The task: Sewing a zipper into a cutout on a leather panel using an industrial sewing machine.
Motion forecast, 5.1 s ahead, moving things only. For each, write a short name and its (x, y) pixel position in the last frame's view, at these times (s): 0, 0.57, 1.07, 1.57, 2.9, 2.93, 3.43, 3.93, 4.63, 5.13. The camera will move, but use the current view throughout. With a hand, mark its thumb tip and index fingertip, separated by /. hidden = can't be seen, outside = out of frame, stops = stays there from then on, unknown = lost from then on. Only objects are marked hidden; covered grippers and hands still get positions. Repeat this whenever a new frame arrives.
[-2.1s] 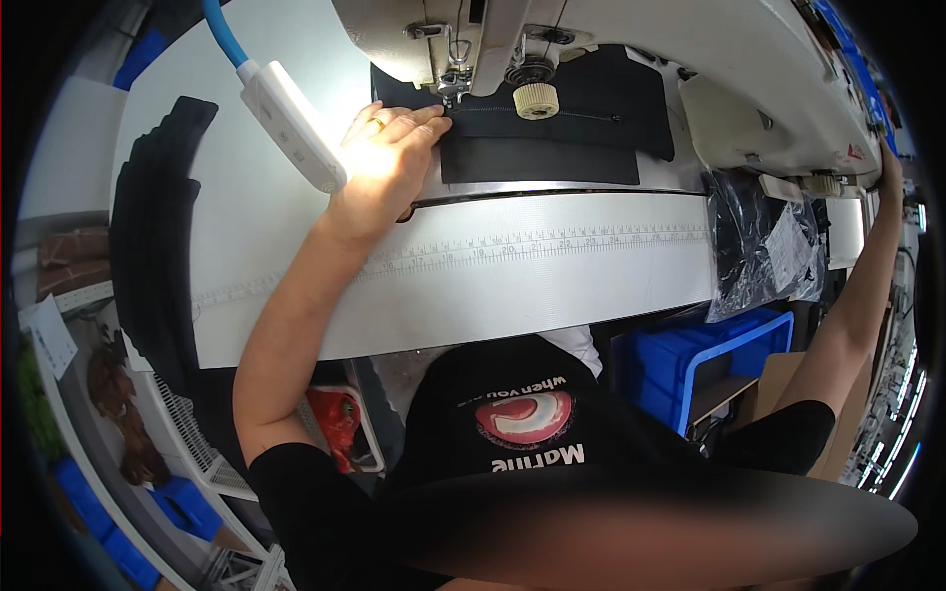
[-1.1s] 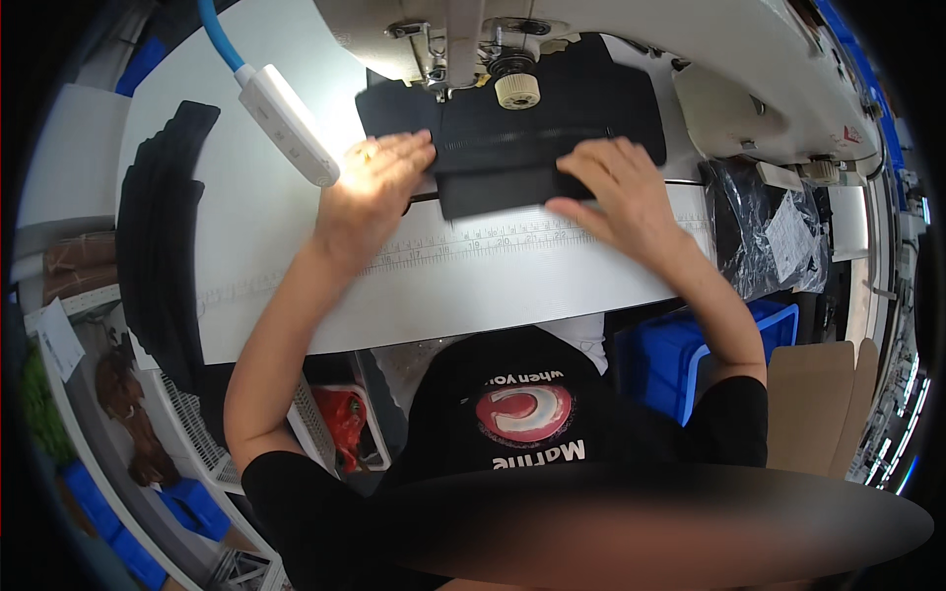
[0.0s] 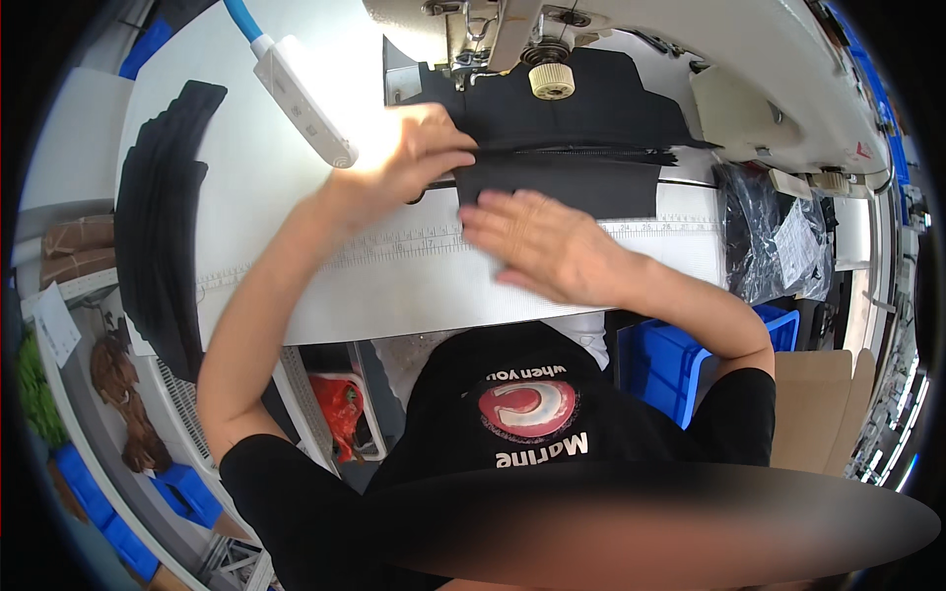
black panel with zipper: (559, 118) (535, 123) (532, 88) (531, 90) (528, 95) (528, 96) (529, 94) (526, 87) (530, 77) (556, 83)
left hand: (471, 163)/(460, 155) (442, 176)/(464, 157) (441, 133)/(451, 106) (441, 133)/(453, 112) (434, 124)/(455, 102) (434, 123)/(455, 101) (438, 127)/(457, 102) (427, 116)/(450, 95) (425, 115)/(448, 97) (428, 122)/(443, 100)
right hand: (514, 255)/(501, 219) (620, 87)/(617, 84) (737, 166)/(752, 131) (894, 183)/(887, 171) (895, 159)/(883, 143) (895, 158)/(883, 143) (899, 180)/(891, 161) unknown

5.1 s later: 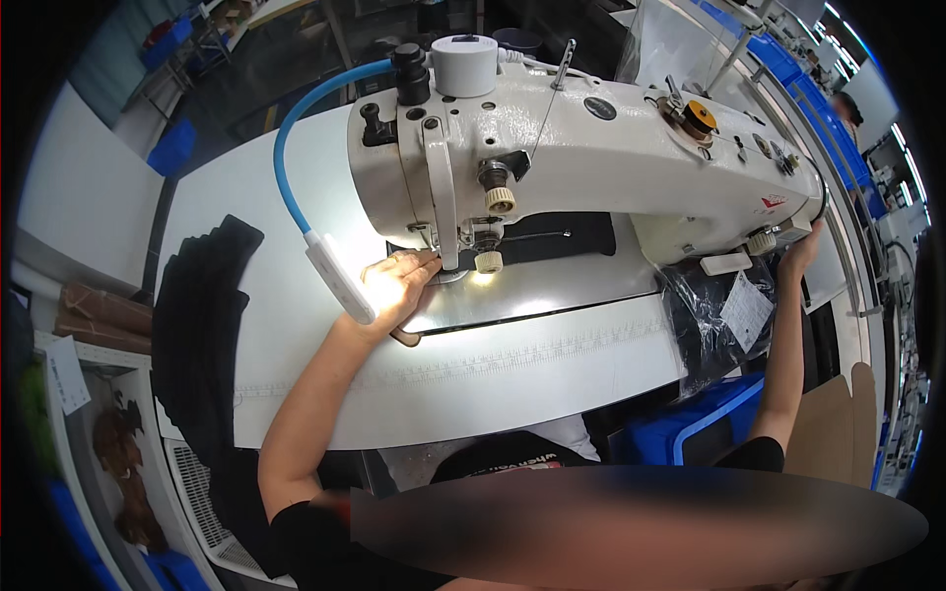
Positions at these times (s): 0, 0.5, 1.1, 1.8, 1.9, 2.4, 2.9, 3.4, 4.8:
black panel with zipper: (517, 236) (509, 234) (510, 335) stops
sewing machine handwheel: (817, 192) (816, 191) (821, 170) (837, 160) (836, 161) (831, 174) hidden hidden (834, 165)
left hand: (423, 278)/(432, 261) (555, 272)/(548, 228) (455, 326)/(456, 288) (462, 327)/(452, 273) (462, 326)/(451, 273) (463, 327)/(452, 273) (453, 317)/(442, 277) (456, 318)/(446, 278) (453, 328)/(454, 278)
right hand: (841, 201)/(827, 190) (819, 218)/(807, 202) (832, 167)/(830, 164) (831, 147)/(828, 144) (832, 148)/(829, 145) (835, 187)/(825, 176) (509, 285)/(493, 258) (483, 287)/(467, 261) (831, 162)/(823, 160)

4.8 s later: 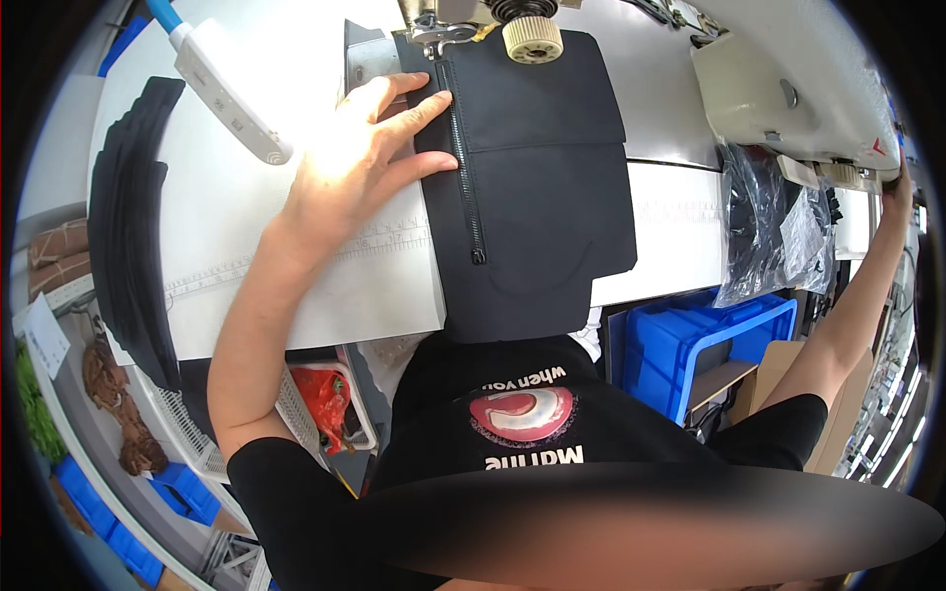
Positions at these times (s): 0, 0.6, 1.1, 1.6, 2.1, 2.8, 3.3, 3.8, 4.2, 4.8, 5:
black panel with zipper: (529, 180) (525, 183) (526, 186) (523, 183) (522, 183) (528, 186) (528, 187) (529, 181) (527, 173) (533, 161) (528, 150)
left hand: (441, 168)/(447, 96) (439, 166)/(447, 96) (444, 160)/(455, 94) (439, 162)/(446, 97) (438, 164)/(448, 98) (440, 159)/(453, 97) (443, 169)/(447, 98) (444, 159)/(444, 89) (442, 155)/(435, 83) (490, 258)/(475, 217) (490, 222)/(466, 207)

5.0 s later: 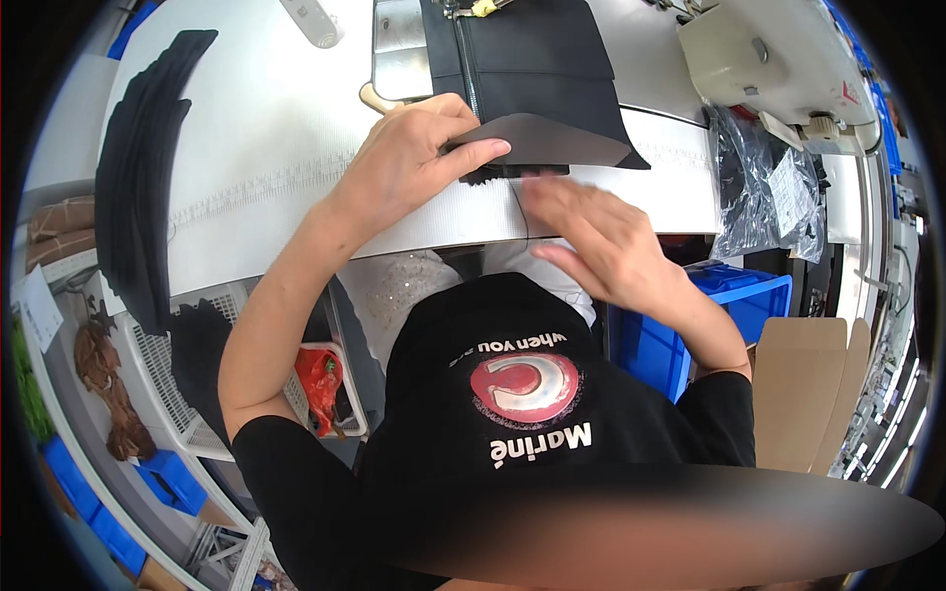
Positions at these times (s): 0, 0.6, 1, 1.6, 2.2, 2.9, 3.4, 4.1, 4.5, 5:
black panel with zipper: (529, 89) (527, 101) (530, 109) (521, 115) (525, 111) (522, 84) (516, 59) (504, 43) (502, 28) (505, 28)
left hand: (494, 147)/(471, 141) (490, 170)/(471, 156) (473, 200)/(487, 159) (460, 236)/(484, 183) (447, 89)/(445, 59) (451, 97)/(446, 54) (448, 89)/(454, 53) (449, 78)/(453, 49) (444, 67)/(453, 38) (448, 65)/(454, 36)
right hand: (535, 257)/(528, 190) (534, 256)/(528, 190) (544, 259)/(543, 221) (498, 138)/(468, 91) (521, 211)/(474, 181) (509, 168)/(469, 139) (501, 128)/(470, 98) (525, 4)/(506, 28) (482, 66)/(487, 49) (487, 54)/(493, 44)

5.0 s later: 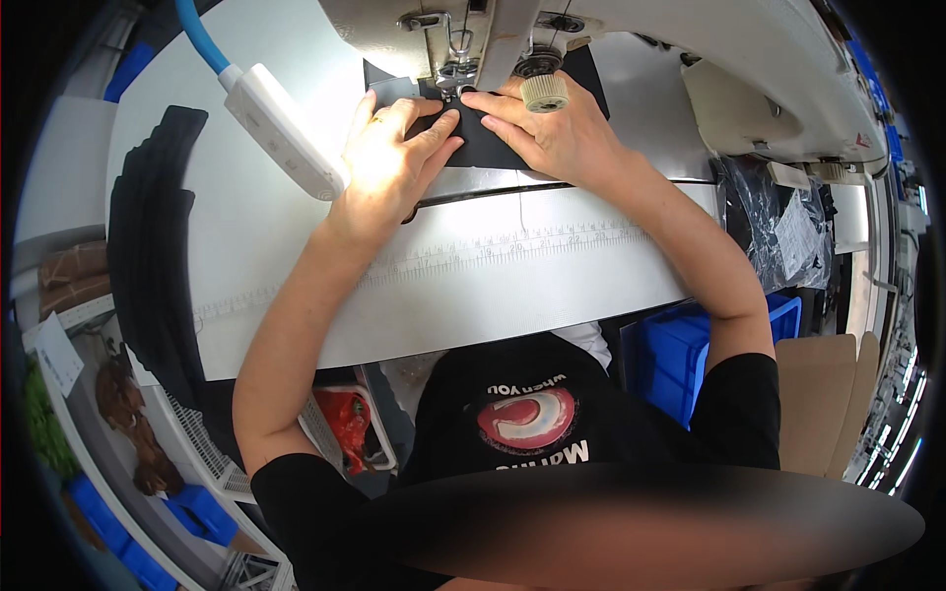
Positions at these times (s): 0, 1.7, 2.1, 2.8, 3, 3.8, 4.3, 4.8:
black panel with zipper: (506, 96) (547, 165) (546, 156) (543, 151) (543, 150) (542, 144) (508, 206) (503, 302)
left hand: (451, 142)/(454, 112) (467, 180)/(459, 124) (468, 164)/(459, 113) (467, 165)/(453, 115) (465, 162)/(451, 115) (467, 157)/(453, 110) (475, 194)/(478, 137) (532, 364)/(539, 324)
right hand: (490, 125)/(495, 113) (654, 212)/(670, 229) unknown

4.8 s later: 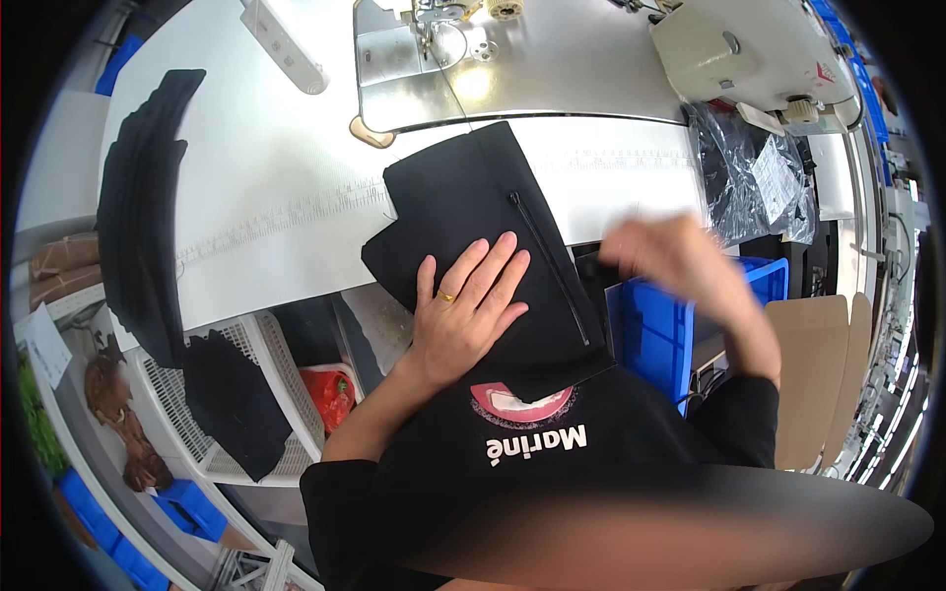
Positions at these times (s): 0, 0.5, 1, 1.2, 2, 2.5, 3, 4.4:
black panel with zipper: (485, 251) (485, 250) (479, 249) (453, 260) (454, 252) (229, 406) hidden hidden
black panel with slot cutout: hidden hidden hidden hidden hidden (152, 217) (153, 173) (336, 229)
metal thread snips: hidden hidden (573, 83) (515, 99) (603, 35) (606, 33) (595, 39) (593, 34)
left hand: (515, 307)/(520, 258) (512, 290)/(521, 251) (526, 248)/(542, 197) (496, 266)/(494, 209) (486, 242)/(473, 213) (170, 410)/(150, 421) (118, 128)/(121, 134) (361, 93)/(355, 98)
right hand: (608, 231)/(613, 225) (604, 18)/(610, 18) (587, 51)/(575, 35) (538, 103)/(523, 86) (605, 40)/(609, 18) (620, 42)/(612, 19) (607, 55)/(609, 34) (874, 218)/(880, 215)

